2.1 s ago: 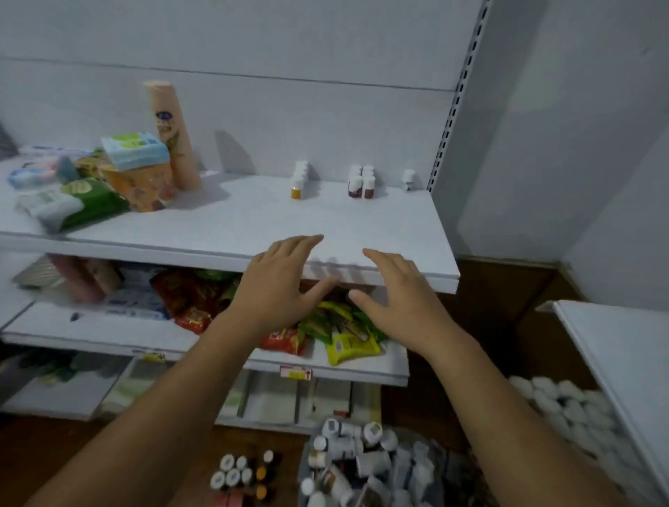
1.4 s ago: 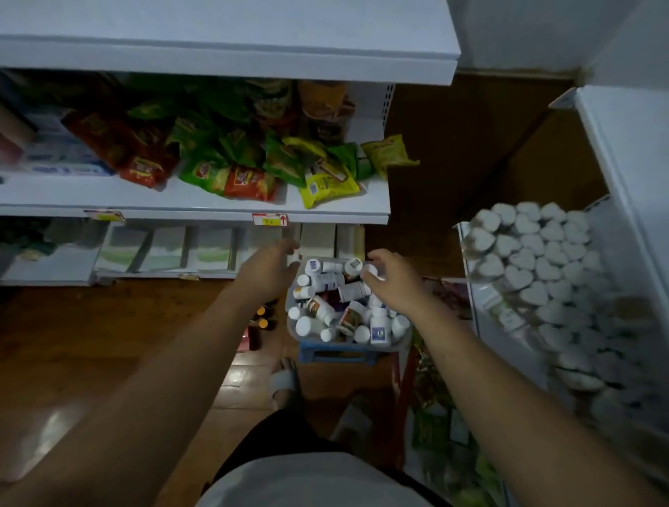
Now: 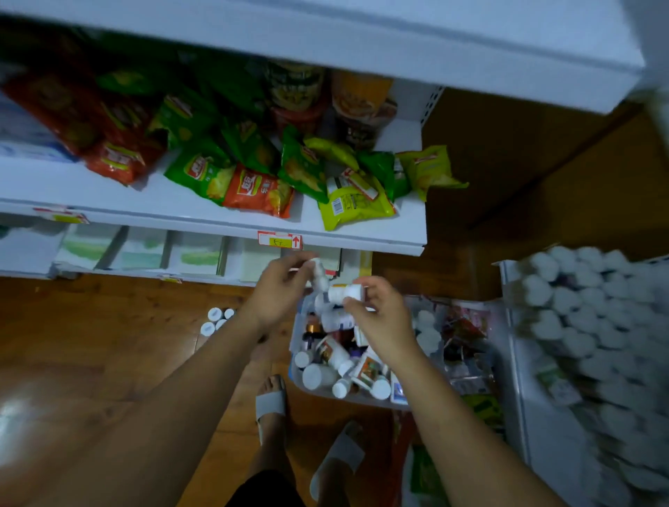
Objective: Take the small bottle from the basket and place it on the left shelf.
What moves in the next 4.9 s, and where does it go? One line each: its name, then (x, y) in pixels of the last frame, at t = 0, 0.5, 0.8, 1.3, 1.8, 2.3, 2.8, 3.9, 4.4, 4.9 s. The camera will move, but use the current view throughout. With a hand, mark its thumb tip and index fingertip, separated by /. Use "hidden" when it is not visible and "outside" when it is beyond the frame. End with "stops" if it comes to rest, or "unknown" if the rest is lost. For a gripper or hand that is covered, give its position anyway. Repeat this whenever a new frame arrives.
small white bottle with yellow label: (319, 276) hidden hidden hidden hidden hidden outside outside outside outside
small white bottle with yellow label: (346, 294) outside hidden hidden hidden hidden outside outside outside outside
left hand: (311, 261)/(320, 260) outside unknown
right hand: (347, 299)/(351, 286) outside unknown

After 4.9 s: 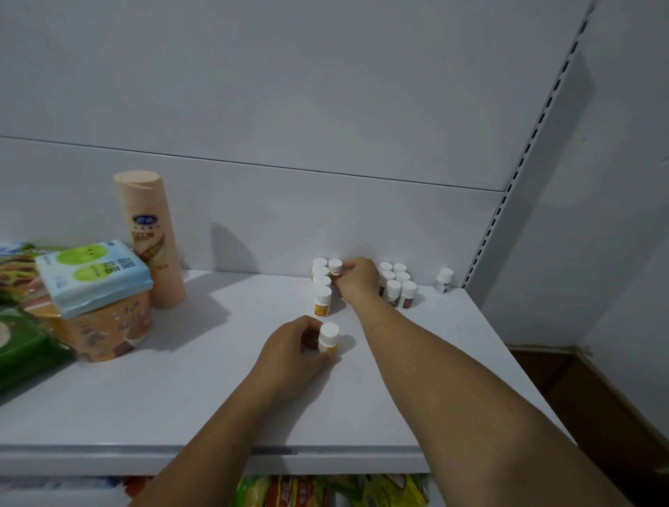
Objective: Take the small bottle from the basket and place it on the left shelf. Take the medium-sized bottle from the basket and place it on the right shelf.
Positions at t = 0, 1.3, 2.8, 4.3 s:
small white bottle with yellow label: (328, 339) (340, 284) stops
left hand: (339, 353)/(329, 333) (340, 351)/(326, 340) (342, 350)/(327, 336) outside
right hand: (342, 275)/(342, 270) (342, 284)/(346, 288) (349, 341)/(357, 317) outside

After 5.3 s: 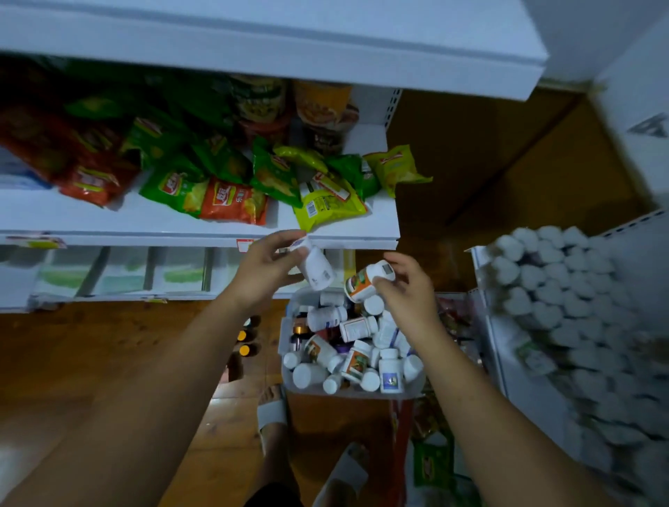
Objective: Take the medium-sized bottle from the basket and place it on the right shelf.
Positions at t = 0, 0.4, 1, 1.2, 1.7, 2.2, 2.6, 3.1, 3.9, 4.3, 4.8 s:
white bottle with thin blue stripe: (314, 264) (392, 212) outside outside hidden hidden hidden hidden hidden hidden hidden
white bottle with orange and green label: (369, 280) (519, 223) outside outside hidden hidden hidden hidden hidden hidden hidden
left hand: (303, 249)/(307, 237) (381, 152)/(427, 141) outside unknown
right hand: (375, 278)/(382, 255) (563, 204)/(524, 182) unknown

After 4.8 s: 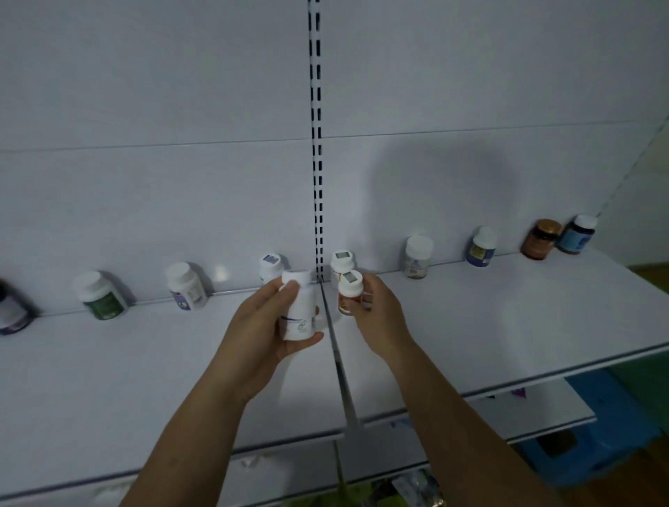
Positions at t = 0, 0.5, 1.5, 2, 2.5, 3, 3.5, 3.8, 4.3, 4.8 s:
white bottle with thin blue stripe: (298, 306) (300, 297) (336, 321) (271, 297) (276, 292) stops
left hand: (294, 287)/(306, 283) (288, 280)/(305, 274) (318, 323)/(327, 295) (265, 315)/(268, 284) (265, 332)/(250, 304) (232, 356)/(203, 325) outside unknown
right hand: (348, 302)/(353, 279) (347, 299)/(354, 272) (332, 332)/(351, 301) (272, 312)/(277, 290) (277, 311)/(281, 279) (271, 330)/(281, 291) outside outside unknown

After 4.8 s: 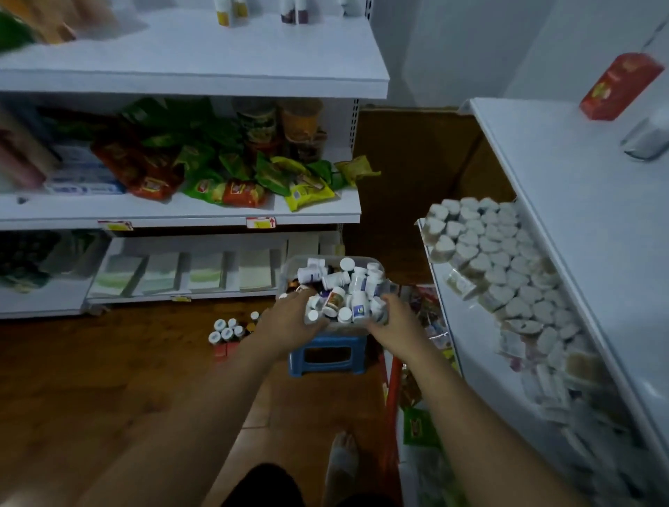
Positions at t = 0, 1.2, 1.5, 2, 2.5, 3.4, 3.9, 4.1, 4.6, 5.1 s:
white bottle with orange and green label: (333, 302) (377, 208) (470, 179) outside hidden hidden hidden hidden hidden hidden
white bottle with blue picture label: (360, 306) (406, 218) (508, 200) outside hidden hidden hidden hidden hidden hidden
left hand: (329, 321)/(314, 293) (382, 196)/(388, 201) (460, 170)/(490, 164) outside unknown
right hand: (360, 322)/(379, 295) (401, 231)/(402, 225) (494, 218)/(508, 209) outside unknown

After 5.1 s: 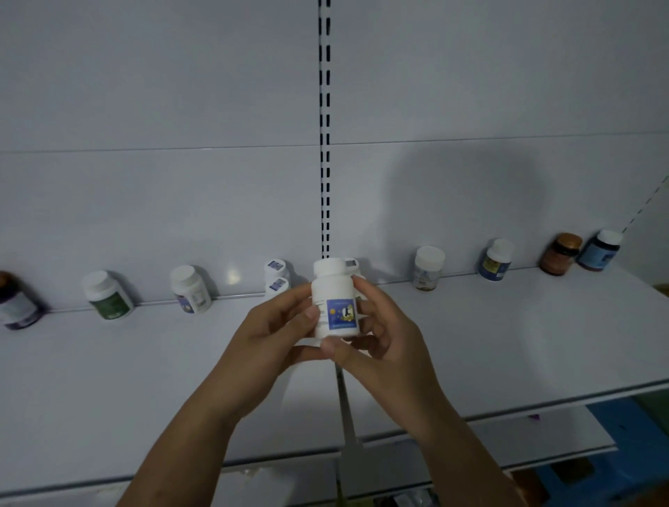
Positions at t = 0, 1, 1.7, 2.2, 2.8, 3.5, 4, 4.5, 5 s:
white bottle with blue picture label: (334, 299) (257, 355) (163, 317) (156, 309) (117, 330) hidden hidden hidden hidden
left hand: (314, 310)/(330, 288) (255, 358)/(262, 330) (187, 336)/(181, 300) (182, 329)/(171, 295) outside unknown
right hand: (325, 342)/(350, 280) (267, 387)/(283, 331) (185, 337)/(193, 305) (181, 331)/(194, 300) outside/(12, 381) unknown

